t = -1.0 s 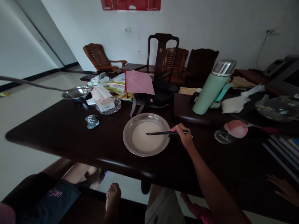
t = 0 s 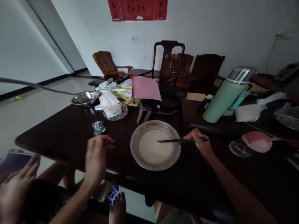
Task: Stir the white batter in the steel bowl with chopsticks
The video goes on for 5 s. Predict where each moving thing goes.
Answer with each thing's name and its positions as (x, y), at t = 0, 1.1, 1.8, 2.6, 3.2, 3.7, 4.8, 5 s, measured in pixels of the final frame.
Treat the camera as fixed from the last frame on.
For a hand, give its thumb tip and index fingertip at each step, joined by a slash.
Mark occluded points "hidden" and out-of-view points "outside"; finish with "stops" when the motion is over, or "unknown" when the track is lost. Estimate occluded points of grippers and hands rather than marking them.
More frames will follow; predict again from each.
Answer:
pair of black chopsticks: (182, 141) (184, 143) (177, 138) (182, 139) (176, 142) (183, 141) (179, 143) (183, 142)
left hand: (114, 147)/(117, 143) (133, 137)/(131, 145) stops

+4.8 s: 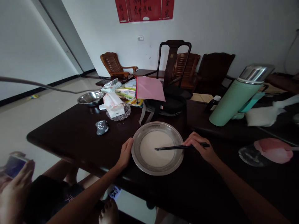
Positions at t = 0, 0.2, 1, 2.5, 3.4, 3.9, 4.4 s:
pair of black chopsticks: (182, 147) (187, 146) (182, 146) (186, 148) (187, 142) (187, 147) (185, 149)

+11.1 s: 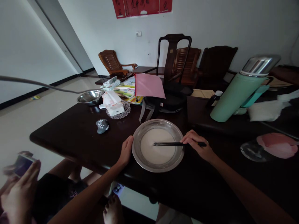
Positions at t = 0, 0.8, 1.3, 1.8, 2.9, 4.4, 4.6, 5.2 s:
pair of black chopsticks: (180, 144) (180, 145) (181, 143) (186, 141) (180, 144) (184, 146) (181, 141) (184, 146)

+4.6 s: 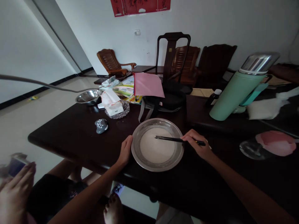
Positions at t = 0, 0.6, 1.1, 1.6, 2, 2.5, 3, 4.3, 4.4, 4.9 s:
pair of black chopsticks: (180, 140) (183, 145) (179, 143) (181, 140) (184, 141) (182, 145) (180, 141) (183, 143) (179, 141) (186, 140)

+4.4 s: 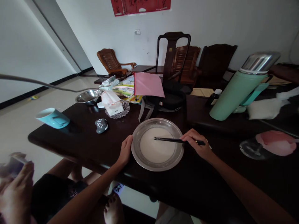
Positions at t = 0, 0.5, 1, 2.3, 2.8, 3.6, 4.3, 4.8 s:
pair of black chopsticks: (179, 141) (186, 139) (181, 143) (181, 139) (187, 141) (184, 144) (186, 144) (180, 141)

